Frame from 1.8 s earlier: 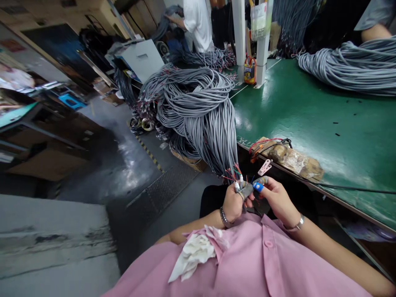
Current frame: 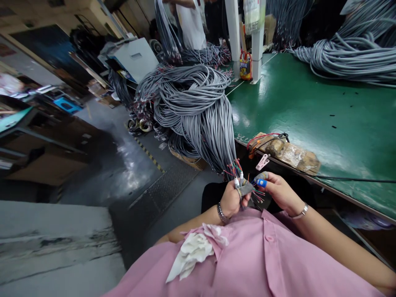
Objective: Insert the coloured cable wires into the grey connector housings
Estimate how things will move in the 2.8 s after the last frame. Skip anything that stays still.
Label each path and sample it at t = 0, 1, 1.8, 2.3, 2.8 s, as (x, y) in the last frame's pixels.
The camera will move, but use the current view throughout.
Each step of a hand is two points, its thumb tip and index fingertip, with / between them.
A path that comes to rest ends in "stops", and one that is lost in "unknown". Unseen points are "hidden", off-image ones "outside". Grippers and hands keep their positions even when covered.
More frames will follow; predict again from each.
grey cable ends with coloured wires: (244, 187) (247, 189) (245, 189) (239, 191) (239, 196)
left hand: (253, 185)/(250, 192) (254, 187)/(250, 193) (252, 186)/(248, 192) (247, 189)/(245, 196) (245, 194)/(242, 199)
right hand: (259, 182)/(259, 182) (259, 185)/(259, 188) (269, 200)/(267, 199) (283, 193)/(281, 185) (290, 181)/(291, 175)

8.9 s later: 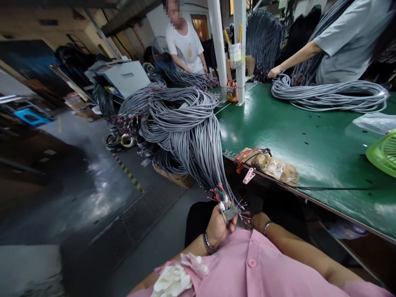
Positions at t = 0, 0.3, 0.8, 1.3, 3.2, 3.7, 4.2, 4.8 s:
grey cable ends with coloured wires: (229, 211) (230, 210) (230, 211) (230, 211) (223, 194) (233, 190) (234, 193) (236, 193)
left hand: (237, 209)/(234, 215) (238, 208)/(235, 214) (238, 208)/(235, 214) (236, 208)/(235, 215) (228, 190)/(228, 197) (241, 187)/(239, 192) (240, 188)/(240, 193) (243, 189)/(243, 192)

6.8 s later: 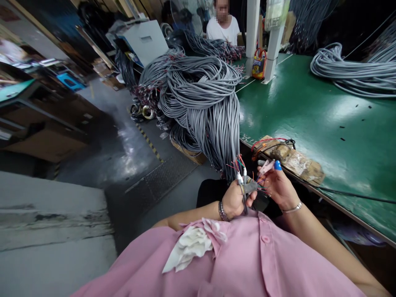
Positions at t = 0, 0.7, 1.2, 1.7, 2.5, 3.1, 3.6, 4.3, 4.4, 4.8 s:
grey cable ends with coloured wires: (247, 186) (248, 182) (247, 184) (246, 183) (247, 181) (246, 182) (246, 185) (256, 196) (256, 196) (250, 187)
left hand: (256, 184)/(253, 187) (257, 179)/(255, 183) (256, 182)/(254, 186) (253, 180)/(252, 184) (254, 178)/(254, 181) (253, 180)/(252, 183) (253, 182)/(252, 187) (268, 199)/(260, 204) (268, 199)/(260, 206) (261, 186)/(257, 191)
right hand: (278, 163)/(266, 166) (272, 164)/(265, 165) (278, 164)/(267, 166) (275, 165)/(268, 168) (278, 163)/(264, 166) (280, 162)/(265, 166) (267, 176)/(259, 180) (262, 191)/(262, 192) (261, 192)/(261, 192) (285, 173)/(272, 179)

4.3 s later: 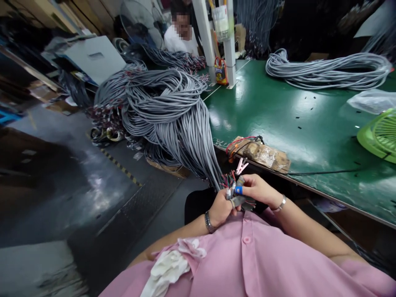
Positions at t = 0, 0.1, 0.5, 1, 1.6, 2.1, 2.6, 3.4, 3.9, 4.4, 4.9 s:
grey cable ends with coloured wires: (234, 196) (234, 196) (226, 190) (225, 183) (225, 183) (222, 185) (224, 182) (220, 184) (223, 184) (220, 189) (230, 195)
left hand: (244, 196)/(240, 203) (244, 196)/(240, 205) (235, 186)/(234, 191) (231, 179)/(231, 182) (231, 179)/(231, 183) (227, 181)/(229, 184) (231, 178)/(230, 183) (227, 179)/(228, 184) (231, 178)/(231, 184) (227, 184)/(227, 190) (241, 195)/(238, 203)
right hand: (237, 190)/(238, 190) (236, 191)/(238, 191) (255, 167)/(246, 176) (246, 163)/(240, 169) (246, 160)/(238, 165) (245, 161)/(239, 165) (244, 159)/(236, 164) (244, 162)/(238, 168) (243, 163)/(238, 166) (244, 169)/(237, 178) (234, 189)/(234, 191)

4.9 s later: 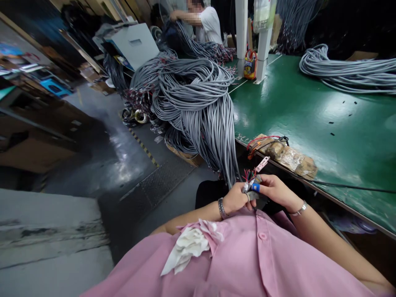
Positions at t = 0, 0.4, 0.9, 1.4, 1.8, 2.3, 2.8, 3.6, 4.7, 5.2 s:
grey cable ends with coloured wires: (249, 191) (244, 184) (241, 184) (238, 182) (244, 182) (248, 179) (247, 179) (246, 184) (245, 183) (247, 178)
left hand: (261, 193)/(255, 200) (254, 179)/(253, 188) (251, 181)/(251, 191) (246, 178)/(246, 183) (252, 179)/(252, 186) (257, 176)/(255, 182) (254, 174)/(255, 180) (252, 179)/(253, 186) (253, 179)/(252, 186) (255, 174)/(254, 179)
right hand: (255, 186)/(254, 188) (258, 182)/(258, 183) (252, 179)/(255, 183) (256, 181)/(257, 185) (265, 166)/(258, 170) (269, 158)/(260, 164) (268, 159)/(260, 165) (271, 159)/(260, 167) stops

